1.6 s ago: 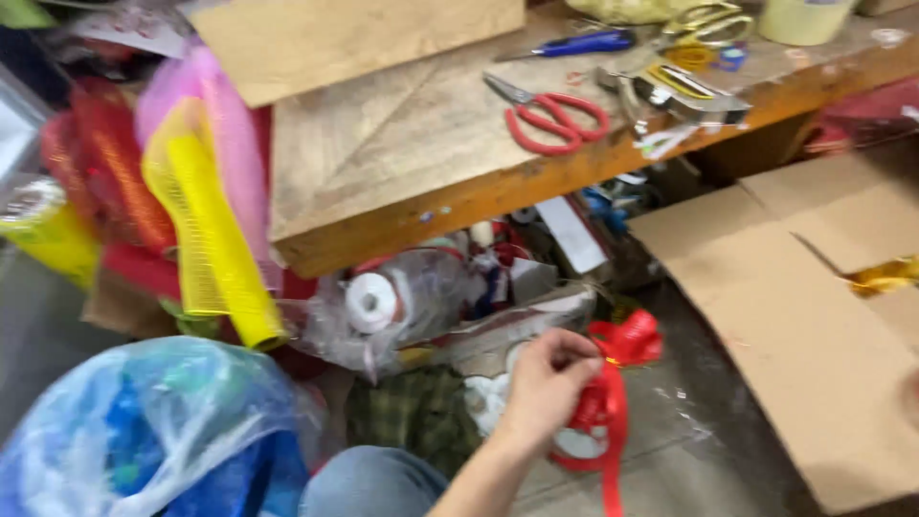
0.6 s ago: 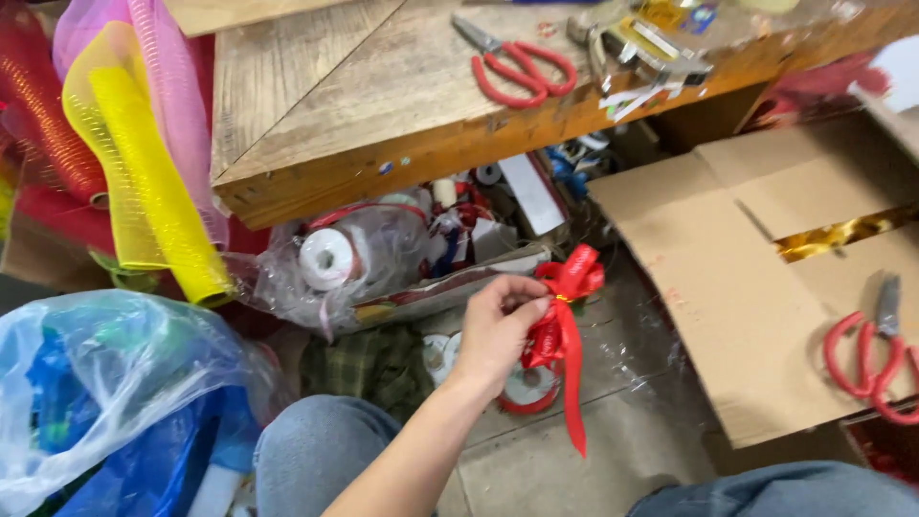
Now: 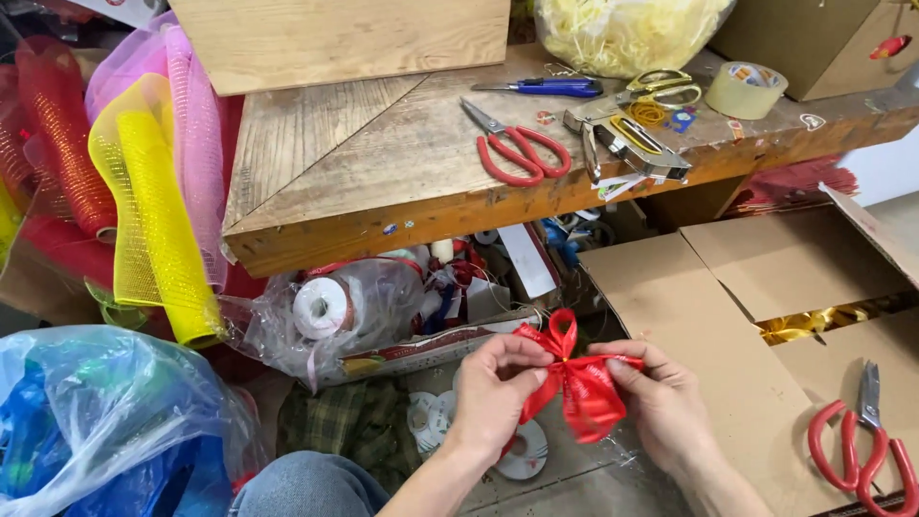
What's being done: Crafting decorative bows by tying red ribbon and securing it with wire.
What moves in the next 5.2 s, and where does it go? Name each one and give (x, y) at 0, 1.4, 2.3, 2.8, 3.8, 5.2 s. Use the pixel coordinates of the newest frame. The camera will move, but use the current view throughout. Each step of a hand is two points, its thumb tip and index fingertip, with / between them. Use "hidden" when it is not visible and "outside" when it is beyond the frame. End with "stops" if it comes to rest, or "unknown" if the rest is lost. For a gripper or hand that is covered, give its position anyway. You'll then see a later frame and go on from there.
red ribbon bow with gold tie: (572, 373) (573, 387) (577, 387) (580, 394) (554, 408) (495, 323)
large red-handled scissors: (864, 438) (864, 438) (864, 438) (864, 438) (864, 438) (590, 433)
left hand: (545, 377)/(543, 355) (565, 374)/(559, 377) (577, 390)/(571, 367) (568, 383)/(565, 380) (536, 383)/(544, 374) (509, 366)/(513, 286)
right hand: (605, 367)/(595, 352) (577, 388)/(580, 353) (590, 391)/(596, 369) (592, 382)/(595, 373) (742, 343)/(755, 326) (621, 454)/(574, 441)

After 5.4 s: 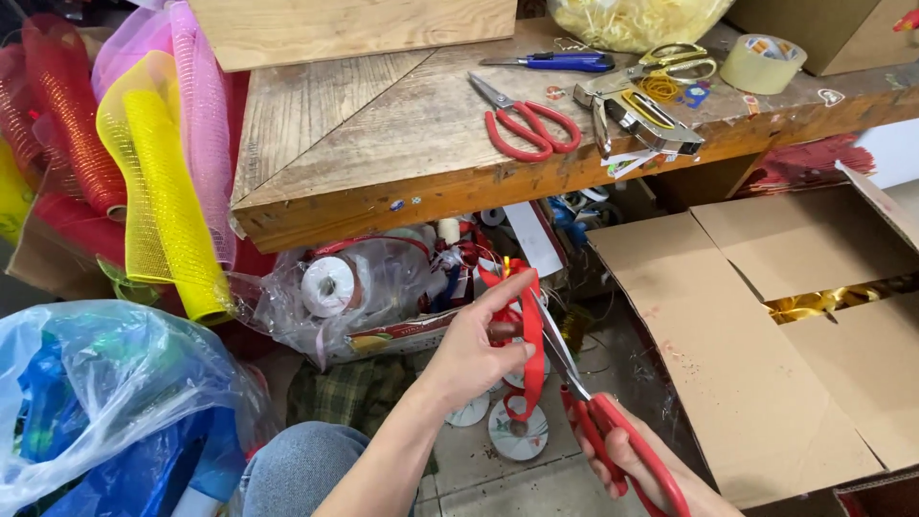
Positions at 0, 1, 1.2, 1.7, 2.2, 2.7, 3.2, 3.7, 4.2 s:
red ribbon bow with gold tie: (514, 304) (506, 297) (490, 277) (499, 288) (494, 282) (495, 283) (493, 285) (571, 367) (593, 374)
large red-handled scissors: (586, 402) (605, 404) (601, 405) (571, 387) (568, 389) (566, 391) (773, 353) (851, 389) (827, 415)
left hand: (530, 350)/(538, 271) (520, 336)/(513, 262) (521, 325)/(499, 250) (543, 342)/(509, 267) (547, 345)/(508, 269) (539, 339)/(501, 266) (514, 308)/(513, 281) (544, 324)/(559, 337) (587, 368)/(555, 309)
right hand: (618, 424)/(566, 422) (630, 424)/(576, 412) (648, 428)/(566, 435) (613, 392)/(536, 415) (601, 393)/(544, 427) (602, 396)/(545, 425) (746, 341)/(776, 393) (724, 367)/(778, 363) (612, 367)/(612, 340)

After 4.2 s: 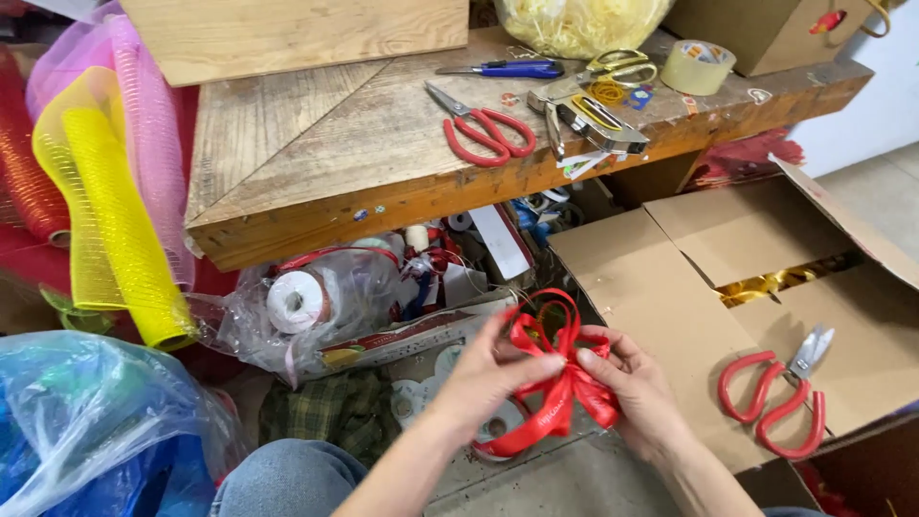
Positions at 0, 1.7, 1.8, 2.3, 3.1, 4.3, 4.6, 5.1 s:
red ribbon with white lettering: (513, 425) (513, 425) (513, 425) (478, 424) (533, 333) (565, 330) (556, 311) (549, 322)
left hand: (555, 359)/(523, 306) (476, 290)/(470, 269) (463, 287)/(467, 270) (405, 273)/(410, 257) (575, 348)/(574, 315) (548, 345)/(551, 314) (540, 332)/(543, 334) (544, 338)/(543, 335)
right hand: (581, 358)/(579, 332) (798, 461)/(792, 430) (696, 441)/(693, 412) (508, 475)/(488, 449) (588, 303)/(581, 262) (571, 316)/(562, 302) (583, 305)/(564, 285) (546, 329)/(543, 322)

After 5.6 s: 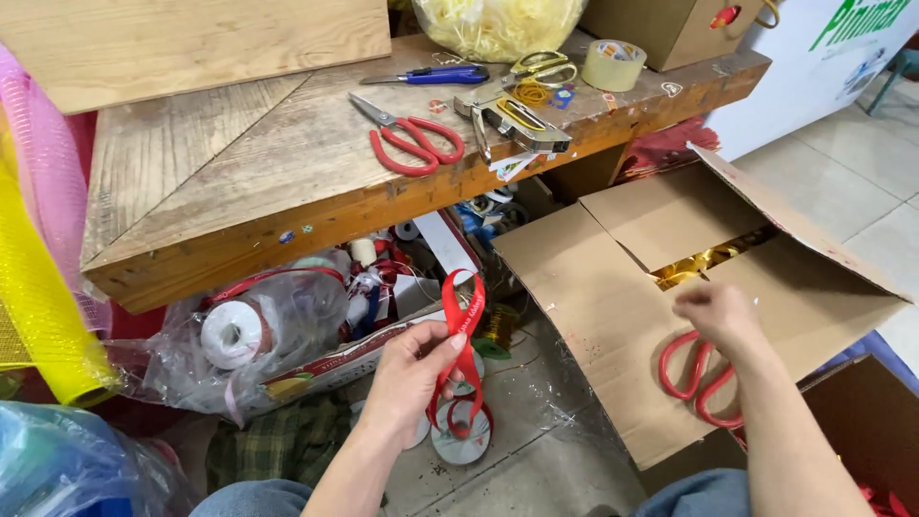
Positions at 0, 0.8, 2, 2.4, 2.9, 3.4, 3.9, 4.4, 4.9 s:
red ribbon with white lettering: (461, 327) (438, 328) (463, 338) (463, 338) (456, 340) (464, 338) (485, 339) (503, 337) (599, 271)
left hand: (463, 339)/(466, 340) (460, 330)/(460, 325) (476, 347)/(487, 334) (477, 341)/(487, 333) (472, 336)/(475, 322) (473, 339)/(465, 310) (489, 343)/(470, 309) (491, 354)/(471, 313) unknown
right hand: (677, 307)/(674, 308) (667, 265)/(672, 265) (497, 359)/(493, 353) (498, 357)/(494, 348) (508, 344)/(500, 336) (512, 344)/(505, 337) (507, 347)/(505, 334) (496, 355)/(490, 341) (575, 273)/(571, 267)

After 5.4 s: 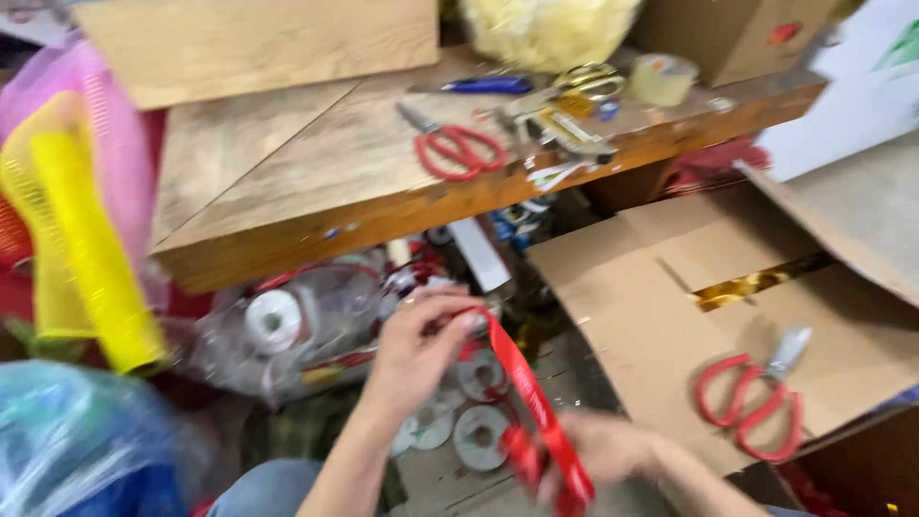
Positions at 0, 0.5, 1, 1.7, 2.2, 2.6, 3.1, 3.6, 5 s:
red ribbon with white lettering: (543, 416) (532, 450) (516, 393) (539, 372) (536, 375) (534, 370) (538, 388) (567, 384) (548, 371)
left hand: (470, 324)/(475, 307) (528, 381)/(538, 434) (490, 348)/(497, 343) (507, 383)/(511, 349) (515, 385)/(517, 349) (514, 390)/(521, 352) (519, 400)/(535, 358) (521, 393)/(523, 366) (513, 380)/(518, 344)
right hand: (553, 471)/(547, 473) (508, 487)/(503, 482) (526, 400)/(515, 388) (543, 373)/(532, 359) (542, 371)/(529, 362) (530, 379)/(522, 363) (526, 386)/(513, 369) (553, 397)/(547, 397) (544, 372)/(536, 368)

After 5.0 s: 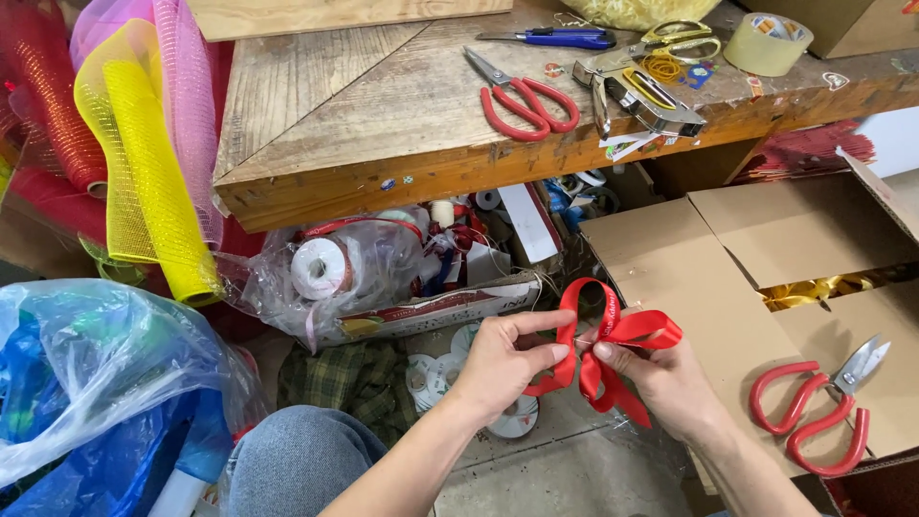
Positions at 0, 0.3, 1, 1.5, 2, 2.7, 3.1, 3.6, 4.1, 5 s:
red ribbon with white lettering: (603, 345) (596, 343) (625, 310) (595, 389) (570, 425) (594, 336) (600, 340) (599, 341) (589, 343) (625, 338)
left hand: (565, 349)/(574, 314) (573, 359)/(582, 321) (579, 368)/(561, 302) (533, 307)/(548, 288) (583, 361)/(576, 416) (540, 325)/(523, 310) (552, 349)/(559, 320) (561, 355)/(568, 322) (555, 358)/(573, 321) (551, 351)/(561, 306)
right hand: (599, 345)/(589, 340) (589, 353)/(580, 337) (620, 309)/(613, 308) (616, 426)/(610, 406) (556, 457)/(544, 456) (595, 341)/(581, 331) (595, 348)/(580, 336) (598, 344)/(583, 330) (588, 346)/(574, 336) (610, 346)/(602, 338)

